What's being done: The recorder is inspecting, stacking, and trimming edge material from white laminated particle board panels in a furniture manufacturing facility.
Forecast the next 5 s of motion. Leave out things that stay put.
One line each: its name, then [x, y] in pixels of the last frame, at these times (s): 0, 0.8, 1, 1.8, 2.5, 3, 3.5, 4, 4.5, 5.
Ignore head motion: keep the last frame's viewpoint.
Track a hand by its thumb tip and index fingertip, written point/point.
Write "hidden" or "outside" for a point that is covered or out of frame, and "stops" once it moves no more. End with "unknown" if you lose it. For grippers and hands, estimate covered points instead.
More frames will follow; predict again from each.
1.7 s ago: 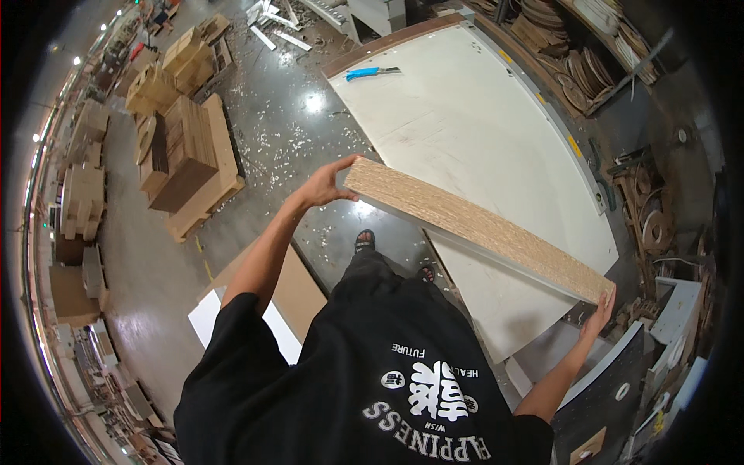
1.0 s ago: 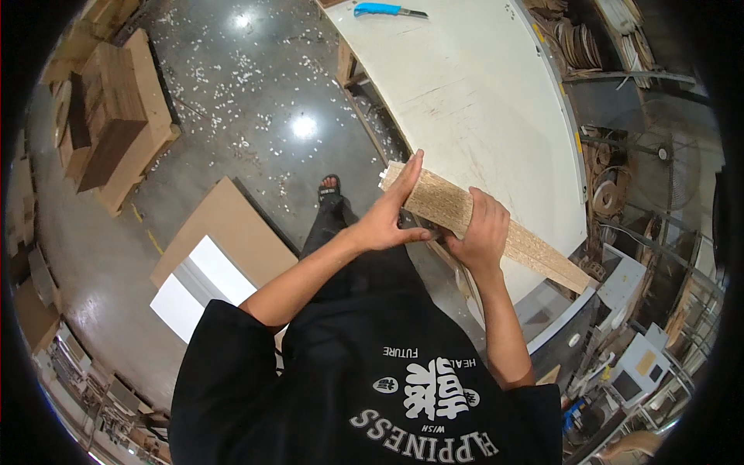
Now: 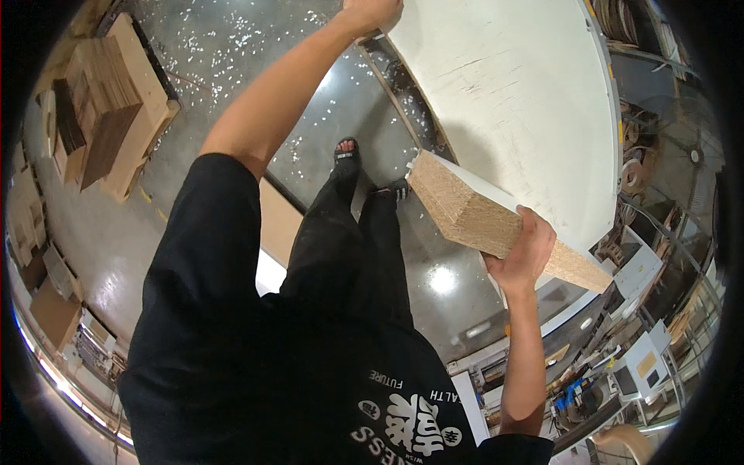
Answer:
stack of white laminated particle board panels: [494, 227] [483, 213] [485, 207] [480, 203] [482, 204] [484, 201] [483, 201] [478, 205] [481, 206] [486, 201]
blue utility knife: [415, 54] [400, 180] [408, 189] [410, 199] [409, 187] [410, 188] [420, 172] [419, 173] [409, 171] [423, 172]
left hand: outside [397, 184]/[404, 181] [401, 199]/[407, 186] [402, 205]/[408, 195] [404, 193]/[410, 184] [404, 194]/[410, 184] [415, 178]/[419, 169] [412, 179]/[418, 170] [403, 172]/[413, 165] [415, 178]/[422, 169]
right hand: [489, 246]/[520, 207] [491, 243]/[535, 210] [493, 241]/[535, 210] [498, 264]/[546, 213] [500, 258]/[548, 213] [501, 257]/[553, 216] [499, 257]/[551, 215] [496, 263]/[547, 219] [498, 266]/[549, 221] [504, 264]/[552, 220]

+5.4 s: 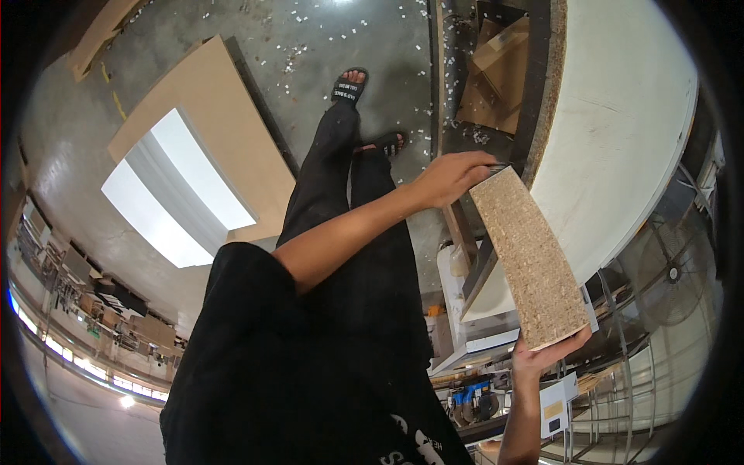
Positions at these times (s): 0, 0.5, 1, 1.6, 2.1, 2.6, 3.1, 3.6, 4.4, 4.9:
stack of white laminated particle board panels: [532, 256] [530, 262] [526, 262] [529, 287] [544, 300] [551, 317] [553, 306] [556, 304] [560, 294] [567, 294]
blue utility knife: [488, 169] [500, 166] [478, 171] [463, 153] [475, 115] [618, 69] stops
left hand: [487, 172]/[490, 160] [482, 167]/[496, 158] [467, 171]/[483, 164] [455, 159]/[467, 149] [469, 127]/[485, 120] [602, 249]/[623, 216] [491, 258]/[574, 249] [493, 242]/[571, 217] [649, 210]/[659, 223] [669, 203]/[667, 237]
right hand: [531, 339]/[583, 308] [524, 340]/[579, 315] [521, 340]/[581, 312] [513, 311]/[569, 295] [512, 294]/[567, 290] [507, 285]/[563, 272] [530, 318]/[578, 311] [542, 326]/[566, 326] [459, 341]/[478, 352] [436, 336]/[442, 353]

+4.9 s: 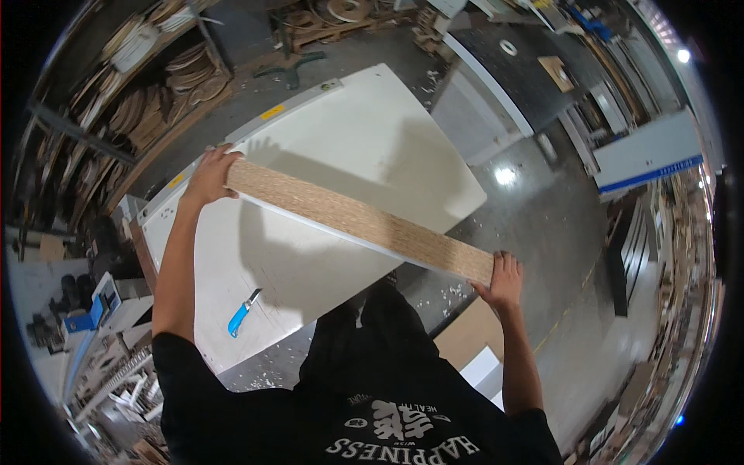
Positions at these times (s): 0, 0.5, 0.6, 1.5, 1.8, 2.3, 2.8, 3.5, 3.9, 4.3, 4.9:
stack of white laminated particle board panels: [360, 223] [366, 233] [376, 237] [365, 249] [362, 232] [378, 212] [401, 214] [380, 208] [397, 223] [391, 214] [394, 217]
left hand: [230, 194]/[240, 152] [375, 226]/[325, 234] [381, 221]/[327, 233] [369, 236]/[319, 233] [370, 222]/[333, 200] [397, 224]/[371, 173] [422, 225]/[388, 177] [418, 215]/[378, 194] [388, 345]/[364, 376] [388, 349]/[361, 353] [383, 356]/[359, 355]
right hand: [470, 282]/[498, 253] [467, 293]/[491, 262] [471, 293]/[492, 261] [425, 291]/[421, 308] [396, 315]/[386, 313] [366, 315]/[349, 319] [460, 155]/[452, 150] [427, 75]/[412, 78] [425, 75]/[411, 78] [421, 74]/[409, 68] [422, 74]/[409, 68]

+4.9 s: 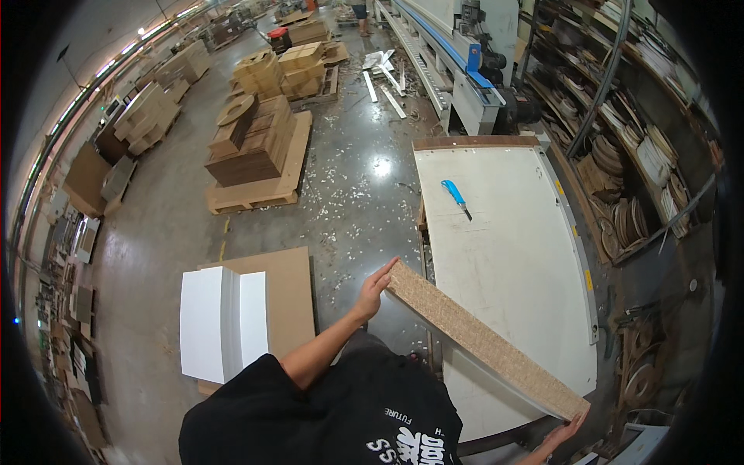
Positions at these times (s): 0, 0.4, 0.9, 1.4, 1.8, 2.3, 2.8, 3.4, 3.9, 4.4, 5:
stack of white laminated particle board panels: [488, 346] [487, 346] [484, 344] [485, 345] [483, 345] [483, 345] [473, 331] [451, 295] [440, 305] [435, 302] [434, 297]
blue utility knife: [457, 198] [457, 198] [457, 198] [457, 198] [457, 198] [457, 198] [457, 198] [457, 198] [460, 201] [391, 284] [397, 322]
left hand: [389, 276]/[396, 261] [387, 276]/[396, 261] [386, 276]/[394, 259] [386, 279]/[396, 260] [392, 289]/[396, 255] [381, 255]/[405, 261] [388, 258]/[409, 264] [402, 256]/[425, 268] [464, 193]/[465, 177] [388, 283]/[386, 276] [390, 312]/[395, 321]
right hand: [581, 413]/[587, 406] [582, 415]/[586, 409] [584, 413]/[588, 407] [584, 414]/[588, 407] [584, 415]/[589, 408] [587, 418]/[591, 411] [453, 347]/[488, 313] [415, 309]/[447, 276] [431, 325]/[451, 288] [426, 318]/[458, 293] [427, 309]/[469, 289]

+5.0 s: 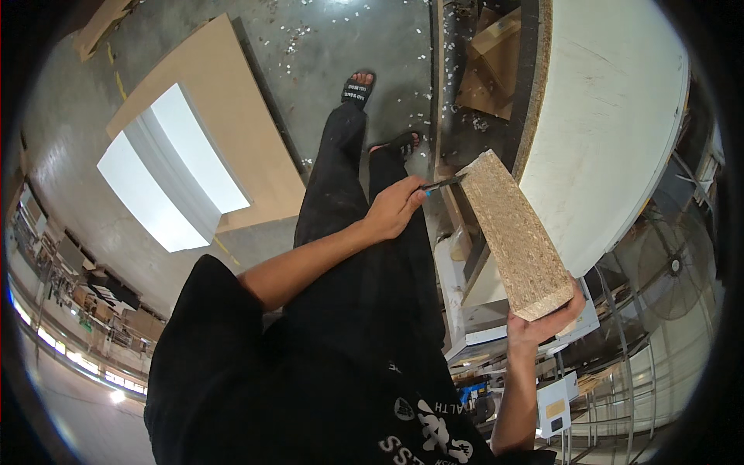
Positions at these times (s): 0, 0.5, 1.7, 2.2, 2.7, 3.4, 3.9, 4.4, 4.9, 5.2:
stack of white laminated particle board panels: [520, 238] [516, 239] [516, 240] [515, 239] [540, 281] [550, 300] [537, 278] [529, 202] [415, 240] [325, 269]
blue utility knife: [428, 188] [433, 181] [451, 168] [433, 134] [589, 122] [598, 143] stops
left hand: [425, 193]/[425, 185] [429, 184]/[431, 175] [449, 168]/[449, 158] [433, 136]/[435, 132] [589, 155]/[587, 112] [481, 257]/[510, 158] [378, 275]/[467, 132] [458, 220]/[477, 120] [248, 198]/[257, 173] [221, 278]/[237, 261]
right hand: [512, 300]/[574, 279] [512, 305]/[573, 281] [507, 304]/[570, 281] [510, 303]/[570, 278] [502, 277]/[553, 263] [509, 282]/[563, 271] [557, 312]/[564, 296] [575, 260]/[573, 242] [572, 251]/[558, 234] [554, 221]/[525, 200]

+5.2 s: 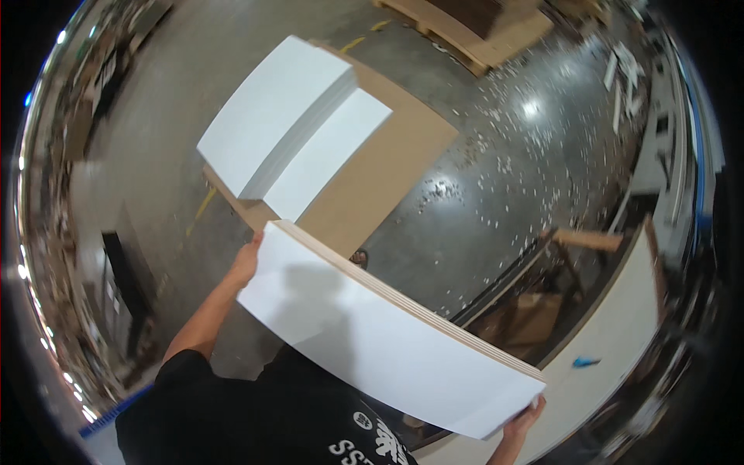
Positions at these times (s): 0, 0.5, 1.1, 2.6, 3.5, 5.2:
stack of white laminated particle board panels: [384, 337] [314, 226] [316, 164] [321, 153] stops
left hand: [256, 232]/[268, 243] [218, 273]/[243, 276] [249, 235]/[266, 236] [265, 224]/[277, 226] [290, 248]/[284, 255] [314, 233]/[317, 236]
right hand: [546, 396]/[527, 384] [480, 132]/[474, 144] [381, 80]/[389, 92] [372, 103]/[386, 105] [370, 145]/[377, 138] [419, 307]/[421, 313]

